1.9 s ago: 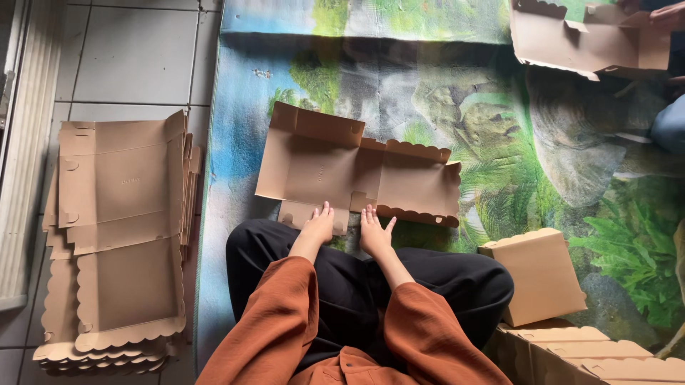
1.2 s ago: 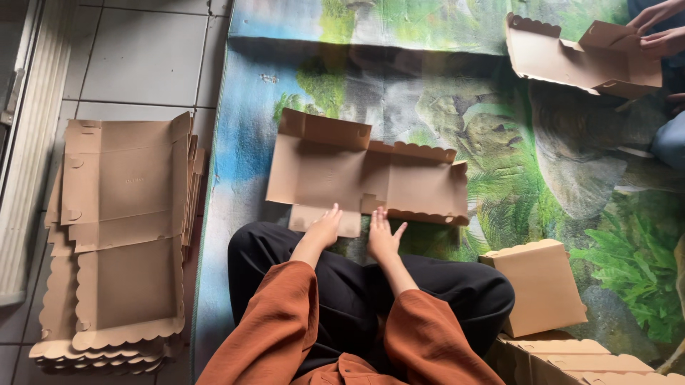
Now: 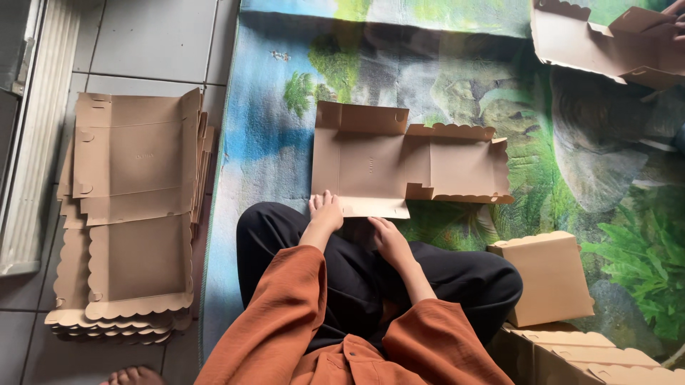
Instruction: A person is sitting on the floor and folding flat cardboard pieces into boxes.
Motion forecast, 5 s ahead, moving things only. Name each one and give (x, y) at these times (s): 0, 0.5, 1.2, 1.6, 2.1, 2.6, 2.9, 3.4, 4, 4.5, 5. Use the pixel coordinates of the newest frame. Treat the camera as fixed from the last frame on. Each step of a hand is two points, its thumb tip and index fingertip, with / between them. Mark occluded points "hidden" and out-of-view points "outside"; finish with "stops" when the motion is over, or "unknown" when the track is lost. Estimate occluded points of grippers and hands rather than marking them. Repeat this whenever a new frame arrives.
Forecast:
left hand: (336, 213)/(334, 196) (334, 217)/(332, 197) (355, 212)/(366, 193) (355, 217)/(366, 192) (355, 215)/(364, 190) (347, 216)/(353, 191) (351, 221)/(352, 193) (354, 224)/(354, 192) (351, 222)/(354, 192) stops
right hand: (377, 235)/(368, 218) (376, 221)/(367, 191) (373, 214)/(365, 191) (378, 217)/(369, 191) (391, 222)/(380, 193) (404, 227)/(396, 196) (401, 227)/(395, 197) (400, 228)/(396, 196) (400, 227)/(395, 195) (400, 225)/(396, 195) (401, 219)/(397, 191)

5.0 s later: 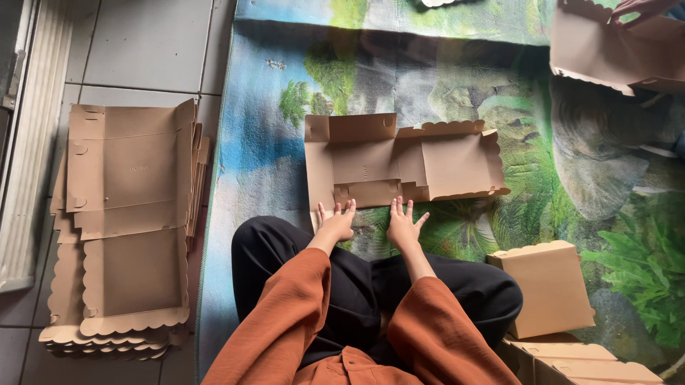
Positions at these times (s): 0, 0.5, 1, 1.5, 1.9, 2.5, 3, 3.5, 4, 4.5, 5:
brown scalloped cardboard box blank: (395, 166) (391, 162) (392, 164) (406, 173) (409, 179) (396, 159) (402, 158) (404, 160) (408, 163) (404, 166) (400, 163)
left hand: (348, 232)/(352, 201) (346, 231)/(352, 201) (340, 213)/(345, 201) (370, 242)/(372, 243) (369, 257)/(374, 266) (337, 220)/(337, 212) (343, 231)/(345, 224) (348, 238)/(348, 226) (356, 242)/(361, 229) (368, 258)/(377, 246) (370, 259)/(370, 253)
right hand: (399, 230)/(395, 201) (397, 228)/(395, 199) (402, 237)/(401, 208) (390, 234)/(402, 227) (393, 243)/(414, 233) (429, 220)/(440, 213) (404, 244)/(409, 227) (395, 244)/(407, 224) (403, 237)/(411, 223) (400, 241)/(403, 222) (360, 229)/(352, 218)

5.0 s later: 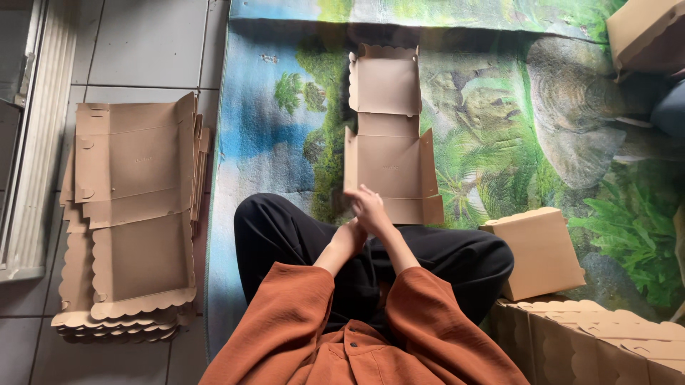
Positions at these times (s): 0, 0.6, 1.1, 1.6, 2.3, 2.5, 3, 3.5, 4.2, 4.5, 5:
brown scalloped cardboard box blank: (387, 138) (385, 138) (385, 140) (381, 149) (379, 152) stops
left hand: (365, 234)/(365, 229) (344, 184)/(335, 185) (347, 194)/(341, 192) (352, 210)/(346, 204) (350, 207)/(344, 207) (347, 208)/(343, 207) (354, 209)/(341, 207) (357, 211)/(344, 207) stops
right hand: (352, 202)/(344, 191) (348, 229)/(358, 221) (361, 218)/(363, 220) (372, 210)/(374, 214) (360, 206)/(360, 206) (362, 205)/(361, 204) (363, 205)/(361, 203) (357, 208)/(357, 207) (352, 220)/(353, 213) stops

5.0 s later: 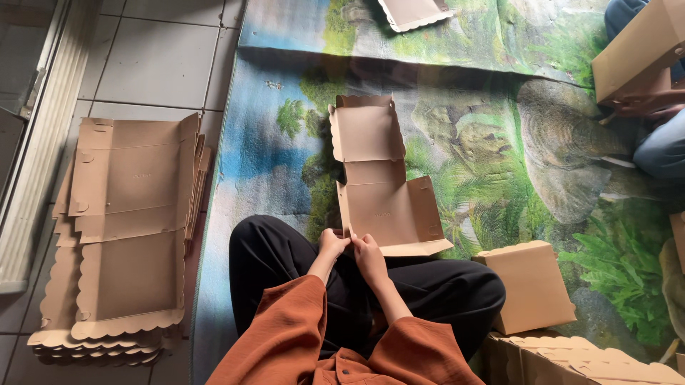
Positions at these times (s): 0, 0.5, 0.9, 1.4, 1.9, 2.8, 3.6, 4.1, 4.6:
left hand: (353, 240)/(345, 234) (356, 237)/(343, 230) (363, 237)/(353, 234) (361, 238)/(351, 234) (359, 240)/(348, 232) (347, 227)/(344, 224) (349, 232)/(340, 231) (326, 223)/(324, 221) (368, 271)/(358, 233)
right hand: (354, 244)/(351, 241) (357, 247)/(357, 238) (359, 247)/(359, 234) (356, 240)/(357, 232) (358, 239)/(357, 232) (354, 232)/(365, 227) (352, 233)/(351, 227) (403, 222)/(420, 221) (397, 241)/(402, 228)

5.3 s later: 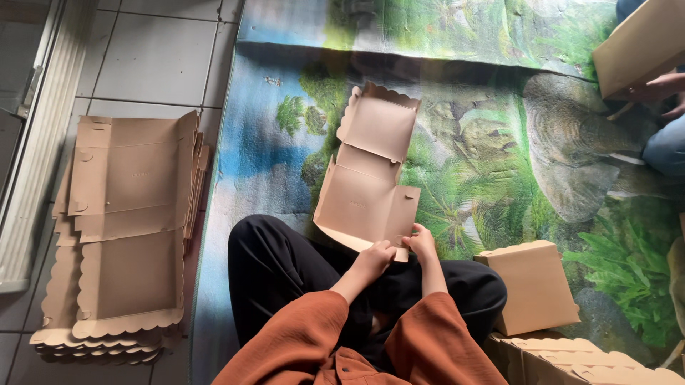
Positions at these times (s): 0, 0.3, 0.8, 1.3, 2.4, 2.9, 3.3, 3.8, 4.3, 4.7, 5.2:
left hand: (389, 259)/(389, 258) (377, 239)/(376, 236) (376, 235)/(373, 231) (377, 235)/(373, 232) (374, 238)/(373, 237) (374, 236)/(372, 235) (377, 236)/(376, 235) (372, 235)/(371, 234) (373, 237)/(374, 233) (373, 235)/(374, 233) (380, 236)/(381, 234)
right hand: (399, 239)/(404, 225) (398, 236)/(402, 223) (377, 237)/(386, 229) (377, 238)/(385, 230) (372, 235)/(386, 231) (375, 236)/(387, 228) (376, 235)/(386, 226) (374, 236)/(380, 228) (378, 238)/(386, 233) (377, 237)/(383, 232) (381, 230)/(393, 227)

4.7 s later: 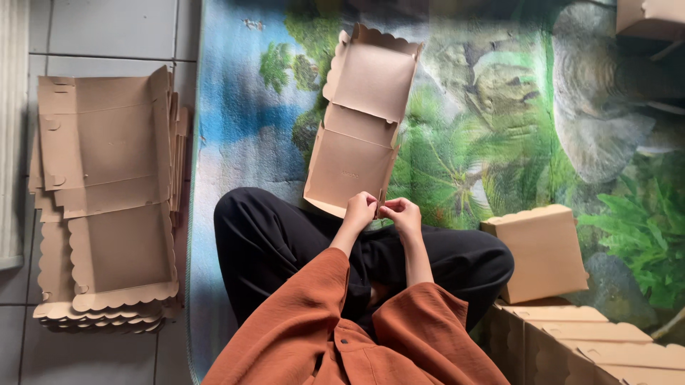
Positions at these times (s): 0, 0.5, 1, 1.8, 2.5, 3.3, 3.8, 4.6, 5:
left hand: (375, 203)/(376, 201) (382, 204)/(384, 202) (387, 205)/(387, 202) (325, 197)/(309, 178) (321, 202)/(319, 184) (321, 201)/(321, 185) (323, 201)/(322, 185) (328, 199)/(326, 183) (331, 170)/(318, 160)
right hand: (378, 207)/(385, 201) (383, 199)/(396, 195) (388, 199)/(394, 201) (385, 206)/(397, 208) (398, 203)/(402, 207) (401, 205)/(403, 203) (399, 197)/(402, 192) (406, 204)/(404, 196) (403, 186)/(413, 169)

